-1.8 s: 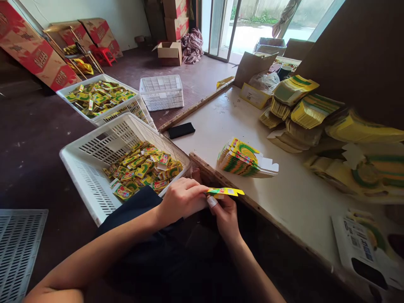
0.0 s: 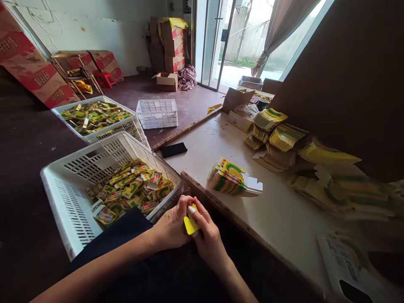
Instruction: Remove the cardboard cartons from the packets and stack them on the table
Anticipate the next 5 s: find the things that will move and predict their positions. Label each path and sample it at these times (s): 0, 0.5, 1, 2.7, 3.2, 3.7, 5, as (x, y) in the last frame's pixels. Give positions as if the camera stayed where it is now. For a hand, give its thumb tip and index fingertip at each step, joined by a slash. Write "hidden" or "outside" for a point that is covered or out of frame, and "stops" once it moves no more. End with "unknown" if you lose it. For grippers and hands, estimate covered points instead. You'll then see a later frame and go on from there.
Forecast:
yellow-green cardboard carton: (191, 221) (194, 219) (169, 184) hidden hidden hidden hidden
yellow-green cardboard carton: (235, 173) (235, 173) (235, 173) (171, 207) (191, 208) (192, 212) (205, 220)
left hand: (190, 228)/(196, 204) (191, 226)/(198, 203) (171, 197)/(173, 174) unknown
right hand: (192, 226)/(189, 206) (197, 225)/(187, 220) (232, 186)/(235, 176) (160, 240)/(177, 220) (194, 217)/(200, 219) (200, 219)/(200, 220) (198, 222)/(204, 196)

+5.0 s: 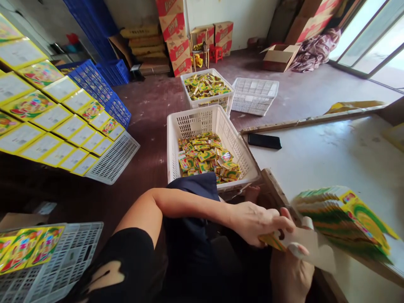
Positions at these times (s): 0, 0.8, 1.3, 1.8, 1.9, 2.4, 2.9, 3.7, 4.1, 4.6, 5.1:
yellow-green cardboard carton: (292, 243) (271, 228) hidden hidden hidden hidden hidden hidden hidden hidden hidden
yellow-green cardboard carton: (366, 221) (366, 221) (366, 220) (331, 219) (321, 218) (283, 201) (273, 202) (293, 218) (288, 218) (288, 218) (278, 229)
left hand: (265, 245)/(290, 228) (264, 234)/(281, 216) (249, 219)/(253, 198) (251, 235)/(258, 214) (272, 242)/(285, 216) (303, 217)/(318, 215) (297, 247)/(276, 203) (298, 224)/(291, 206) (293, 218)/(289, 205) (295, 216)/(283, 211) (283, 246)/(292, 209)
right hand: (276, 235)/(295, 216) (264, 228)/(269, 216) (373, 239)/(375, 238) unknown

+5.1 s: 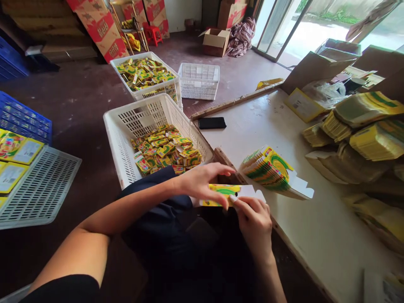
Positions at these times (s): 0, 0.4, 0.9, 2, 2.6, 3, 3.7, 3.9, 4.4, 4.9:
yellow-green cardboard carton: (229, 195) (238, 195) (230, 199) (224, 191) (225, 192) hidden hidden hidden hidden hidden
yellow-green cardboard carton: (280, 165) (280, 165) (280, 165) (280, 165) (280, 165) (282, 169) (221, 174) (206, 176) (228, 180) (218, 193)
left hand: (230, 209)/(235, 176) (225, 209)/(236, 186) (221, 208)/(232, 193) (223, 201)/(233, 176) (220, 200)/(236, 177) (201, 175)/(209, 151) (225, 167)/(238, 173) (210, 155)/(217, 170) (231, 174)/(231, 172) (227, 192)/(229, 169)
right hand: (236, 202)/(228, 201) (237, 197)/(248, 180) (226, 204)/(233, 182) (226, 202)/(220, 192) (219, 201)/(237, 176) (282, 180)/(289, 172) (220, 196)/(235, 180) (204, 202)/(215, 181) (230, 191)/(232, 191) (231, 197)/(223, 198)

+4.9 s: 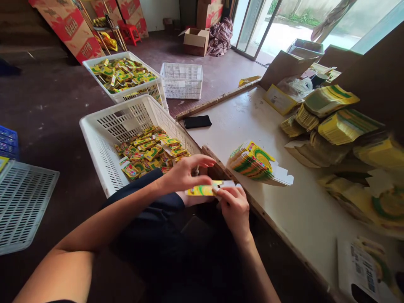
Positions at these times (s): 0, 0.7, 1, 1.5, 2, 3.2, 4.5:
yellow-green cardboard carton: (207, 189) (233, 194) (227, 196) (217, 186) (215, 183) hidden hidden
yellow-green cardboard carton: (262, 157) (262, 157) (262, 157) (262, 157) (262, 157) (211, 171) (219, 175)
left hand: (214, 187)/(215, 165) (214, 196)/(229, 183) (209, 199)/(224, 189) (213, 193)/(217, 178) (213, 193)/(220, 169) (214, 173)/(222, 165) (217, 172)/(214, 174)
right hand: (220, 191)/(212, 193) (228, 190)/(222, 171) (227, 192)/(220, 172) (219, 194)/(225, 174) (215, 194)/(212, 182) (217, 186)/(232, 169) (218, 187)/(217, 181)

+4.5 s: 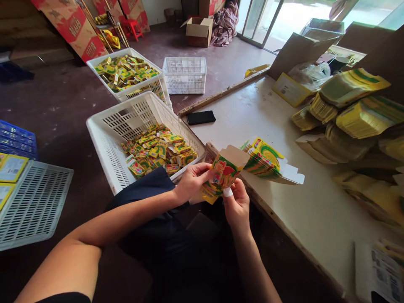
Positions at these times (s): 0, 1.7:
yellow-green cardboard carton: (223, 174) (218, 202)
left hand: (220, 171)/(218, 173) (216, 208)/(228, 189)

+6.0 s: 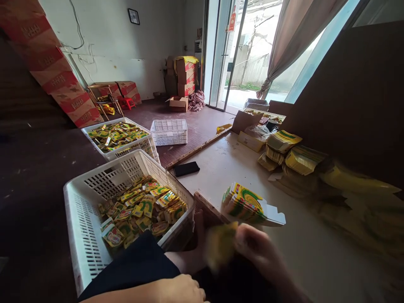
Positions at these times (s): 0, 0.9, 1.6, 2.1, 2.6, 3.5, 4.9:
yellow-green cardboard carton: (221, 244) (210, 249) (207, 257) (210, 254) (208, 251) (205, 266) (214, 245)
left hand: outside (201, 267)/(204, 234) (206, 288)/(209, 262) (211, 287)/(207, 258) (215, 268)/(210, 252) (211, 248)/(214, 248) (205, 231)/(206, 233)
right hand: (243, 226)/(240, 229) (221, 263)/(217, 263) (211, 255)/(210, 267) (211, 258)/(210, 271) (216, 253)/(212, 265) (222, 258)/(216, 266) (237, 247)/(232, 243)

